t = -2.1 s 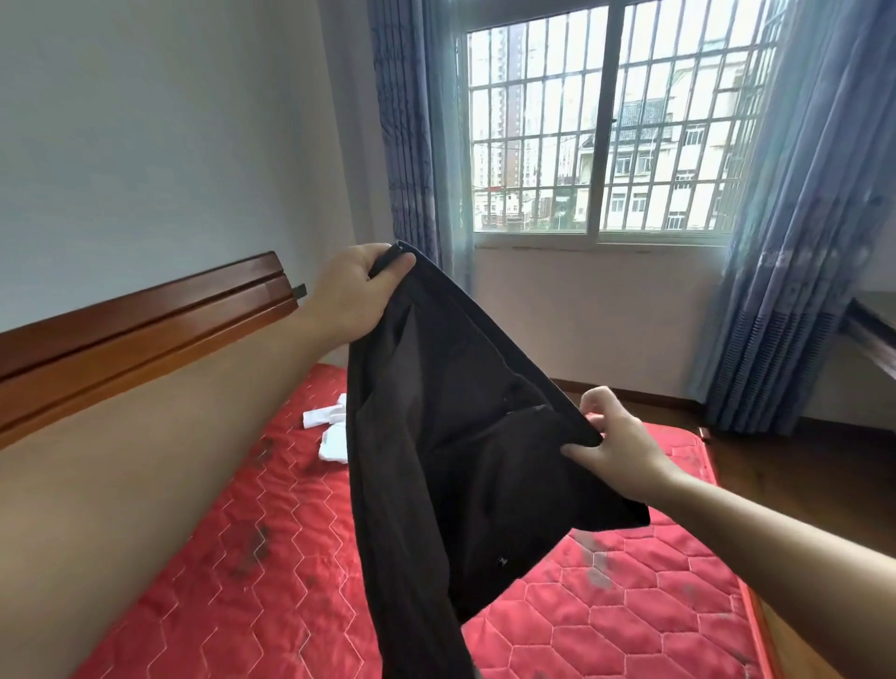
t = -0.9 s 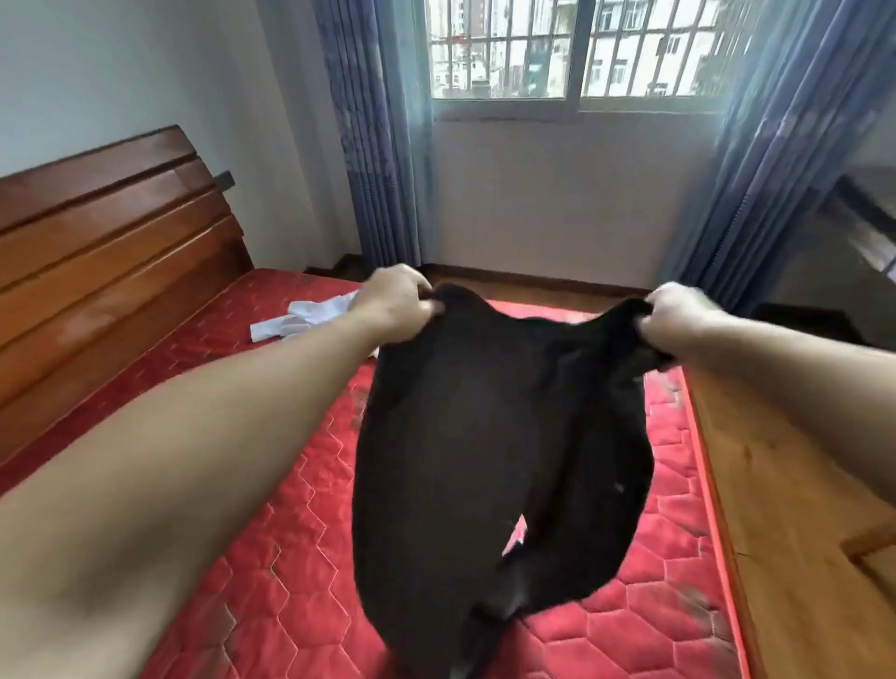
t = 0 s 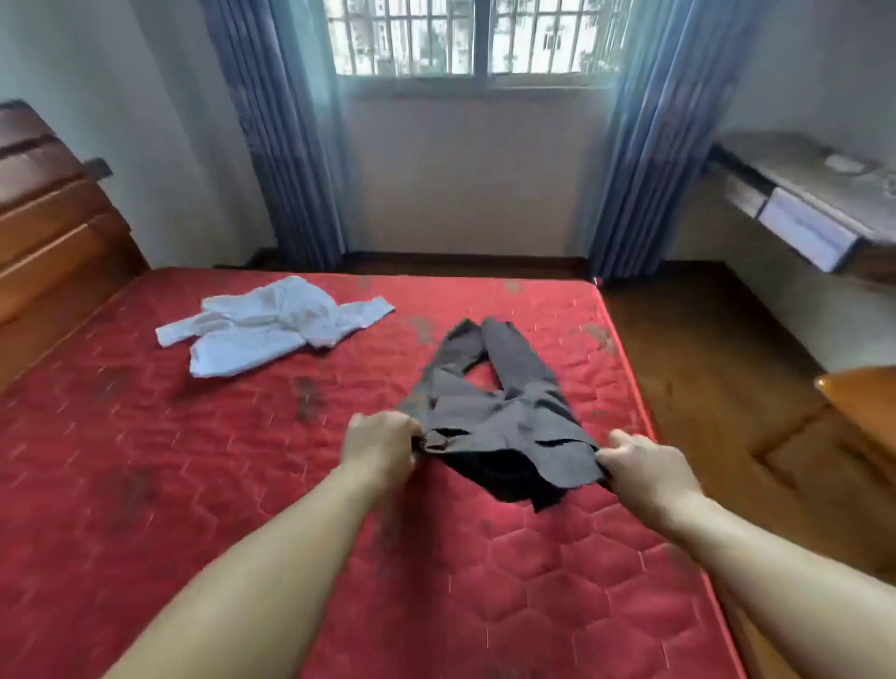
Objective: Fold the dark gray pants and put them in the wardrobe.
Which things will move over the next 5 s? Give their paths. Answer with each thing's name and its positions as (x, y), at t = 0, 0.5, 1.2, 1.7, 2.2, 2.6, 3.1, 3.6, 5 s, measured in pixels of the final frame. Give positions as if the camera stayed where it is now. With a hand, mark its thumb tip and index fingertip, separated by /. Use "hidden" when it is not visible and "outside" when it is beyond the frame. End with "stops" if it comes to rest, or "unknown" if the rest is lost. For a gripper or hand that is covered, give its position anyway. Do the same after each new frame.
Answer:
dark gray pants: (501, 409) (497, 596) (497, 597) (483, 611) (487, 619) (476, 612) (442, 637) (446, 619) (434, 36)
left hand: (418, 442)/(426, 432) outside outside outside outside outside outside outside outside
right hand: (599, 461)/(594, 460) outside outside outside outside outside outside outside outside

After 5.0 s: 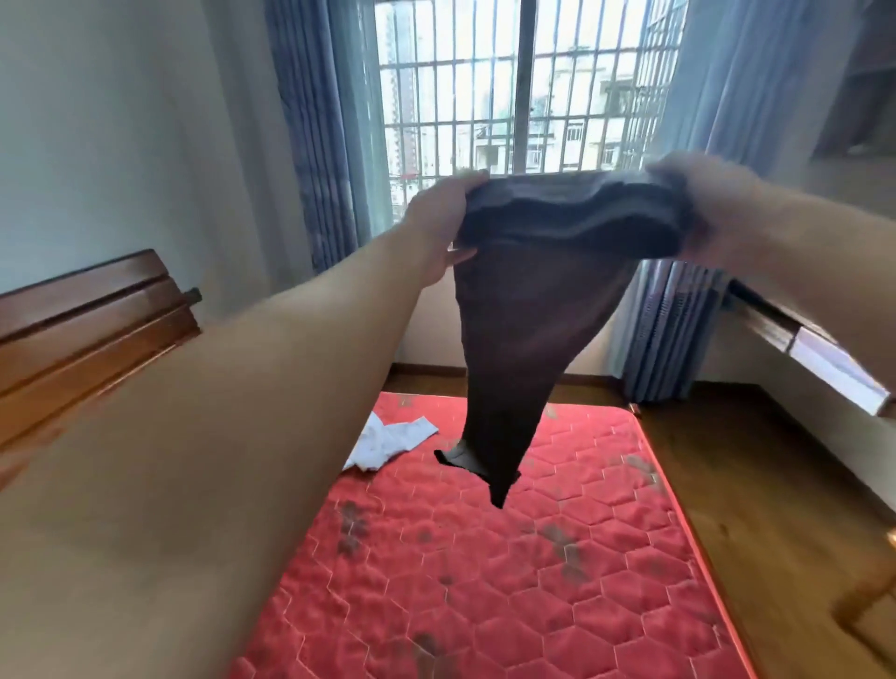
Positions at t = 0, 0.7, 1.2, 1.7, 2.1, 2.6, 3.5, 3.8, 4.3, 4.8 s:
dark gray pants: (532, 301) outside outside (588, 550) (589, 591) (599, 581) (571, 507) (587, 485) (584, 454) (601, 436)
left hand: (488, 179)/(493, 191) (502, 675)/(513, 667) outside/(545, 625) (534, 540)/(538, 526) (524, 584)/(539, 568) (524, 495)/(534, 495) (513, 455)/(495, 434) (522, 415)/(520, 395) (529, 336)/(520, 336) (515, 343)/(521, 312)
right hand: (636, 167)/(625, 173) (654, 674)/outside (687, 632)/(684, 626) (659, 431)/(612, 445) (656, 481)/(606, 508) (658, 460)/(624, 481) (631, 402)/(623, 402) (660, 367)/(657, 369) (678, 321)/(665, 321) (704, 337)/(684, 319)

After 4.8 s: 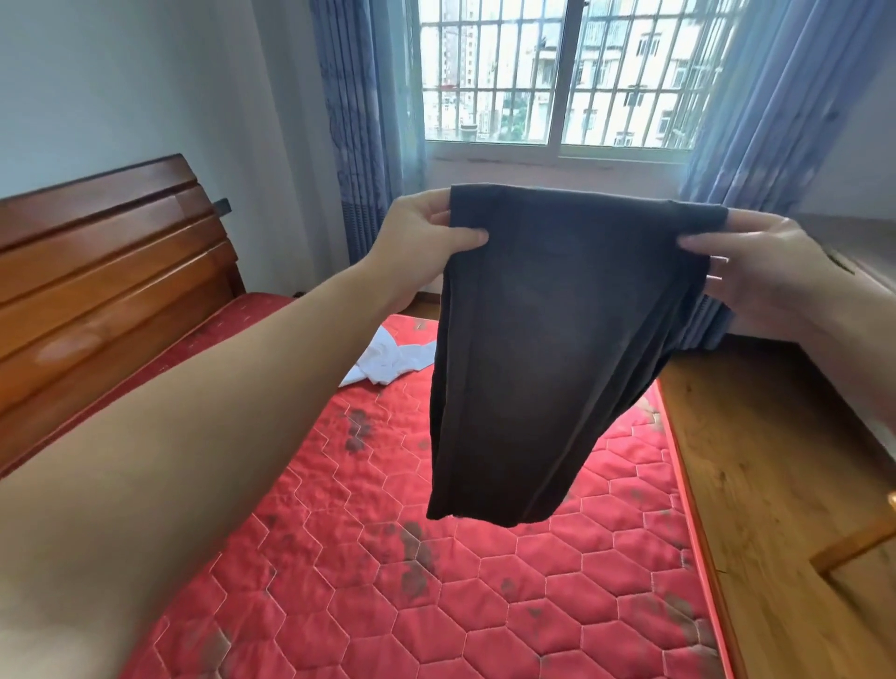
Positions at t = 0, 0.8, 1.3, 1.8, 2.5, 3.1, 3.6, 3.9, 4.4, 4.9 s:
dark gray pants: (557, 336) (477, 397) (496, 291) (565, 368) (527, 506) (538, 507) (536, 605) (538, 656) (546, 670) (538, 660)
left hand: (479, 236)/(488, 202) (440, 258)/(451, 247) (394, 180)/(379, 163) (508, 338)/(511, 325) (477, 451)/(463, 466) (490, 454)/(494, 452) (488, 657)/(486, 620) (492, 659)/(487, 654) (508, 651)/(509, 649) (505, 598)/(511, 604)
right hand: (680, 242)/(662, 221) (575, 329)/(590, 337) (567, 250)/(560, 226) (700, 185)/(643, 213) (569, 471)/(570, 463) (593, 473)/(591, 470) outside/(584, 665) outside outside/(575, 671) (580, 629)/(580, 640)

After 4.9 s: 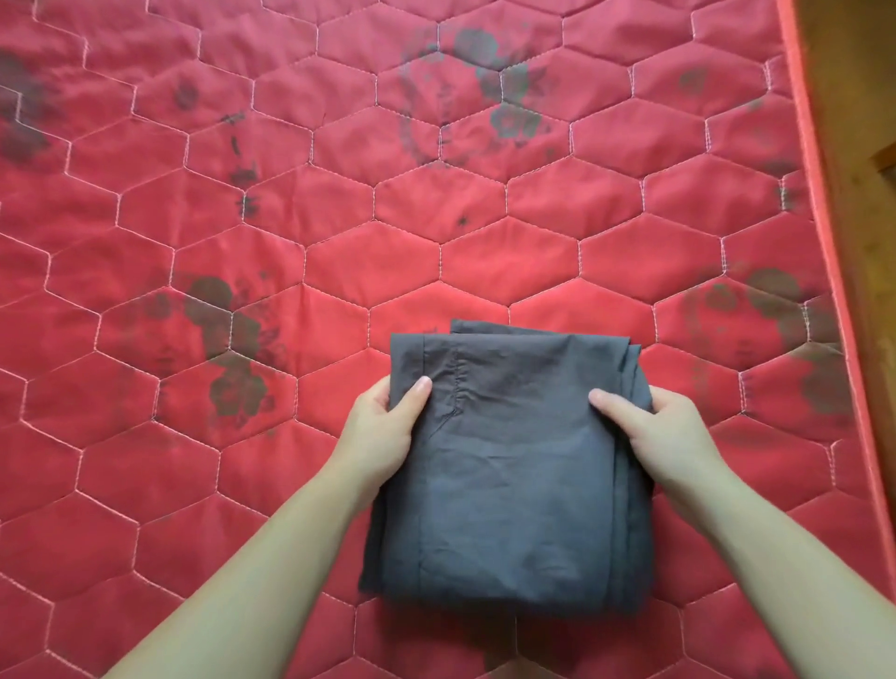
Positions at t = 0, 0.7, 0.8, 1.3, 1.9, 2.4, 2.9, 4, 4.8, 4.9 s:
dark gray pants: (511, 469) (518, 461) (516, 458) (515, 461) (513, 462) (525, 511) (546, 476) (525, 428) (561, 548) (560, 556)
left hand: (429, 377)/(443, 382) (492, 397)/(488, 341) (486, 392)/(475, 335) (475, 499)/(458, 429) (416, 601)/(444, 500) (408, 528)/(413, 520) (401, 412)/(436, 429) (522, 412)/(502, 347) (555, 553)/(557, 533) (541, 548)/(561, 536)
right hand: (590, 391)/(590, 409) (510, 398)/(523, 347) (508, 398)/(521, 344) (518, 511)/(532, 439) (589, 587)/(568, 507) (629, 532)/(618, 536) (630, 499)/(620, 469) (538, 415)/(547, 359) (589, 515)/(572, 479) (585, 510)/(570, 464)

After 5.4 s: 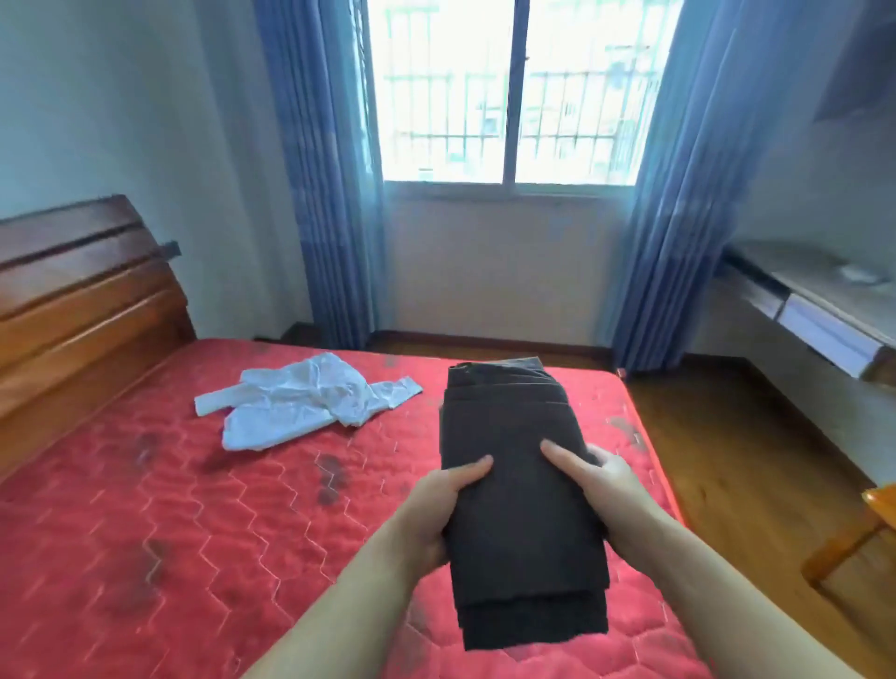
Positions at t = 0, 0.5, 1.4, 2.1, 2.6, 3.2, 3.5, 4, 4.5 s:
dark gray pants: (521, 501) (387, 466) hidden hidden hidden hidden hidden hidden hidden
left hand: (497, 469)/(513, 473) (232, 347)/(296, 339) unknown
right hand: (536, 453)/(534, 458) (405, 405)/(395, 379) unknown

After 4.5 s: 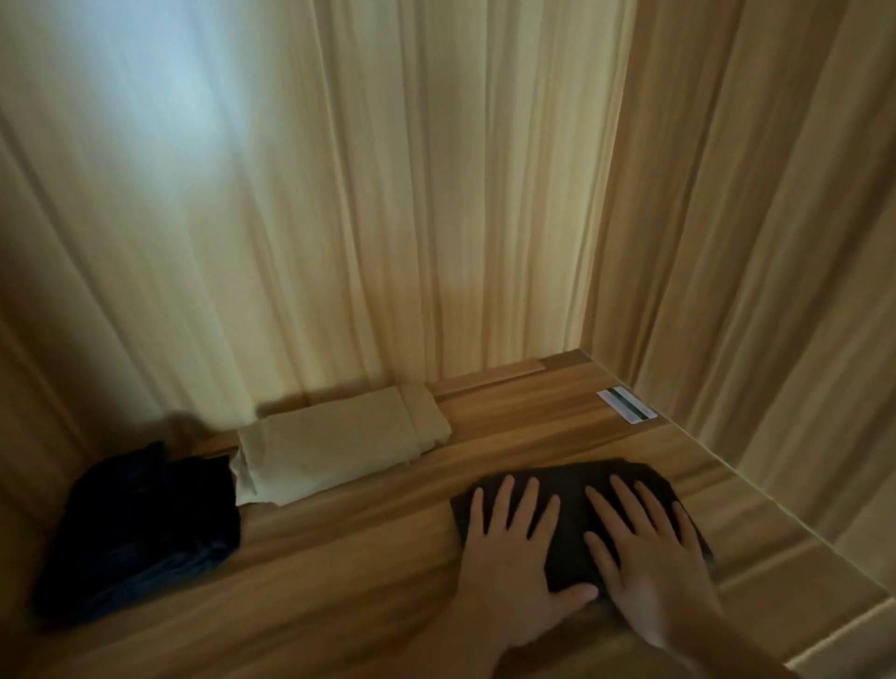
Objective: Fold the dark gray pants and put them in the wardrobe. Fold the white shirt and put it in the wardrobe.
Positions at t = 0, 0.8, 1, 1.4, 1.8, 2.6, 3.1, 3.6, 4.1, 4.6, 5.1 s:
dark gray pants: (581, 525) (517, 399) (511, 392) (508, 390) (529, 398) (529, 398) hidden hidden hidden hidden hidden
left hand: (601, 585)/(559, 492) (541, 434)/(510, 385) (535, 425)/(504, 378) (528, 421)/(500, 377) (564, 462)/(561, 430) unknown
right hand: (591, 532)/(587, 492) (531, 406)/(530, 380) (526, 400)/(523, 373) (521, 396)/(519, 371) (628, 461)/(629, 425) unknown

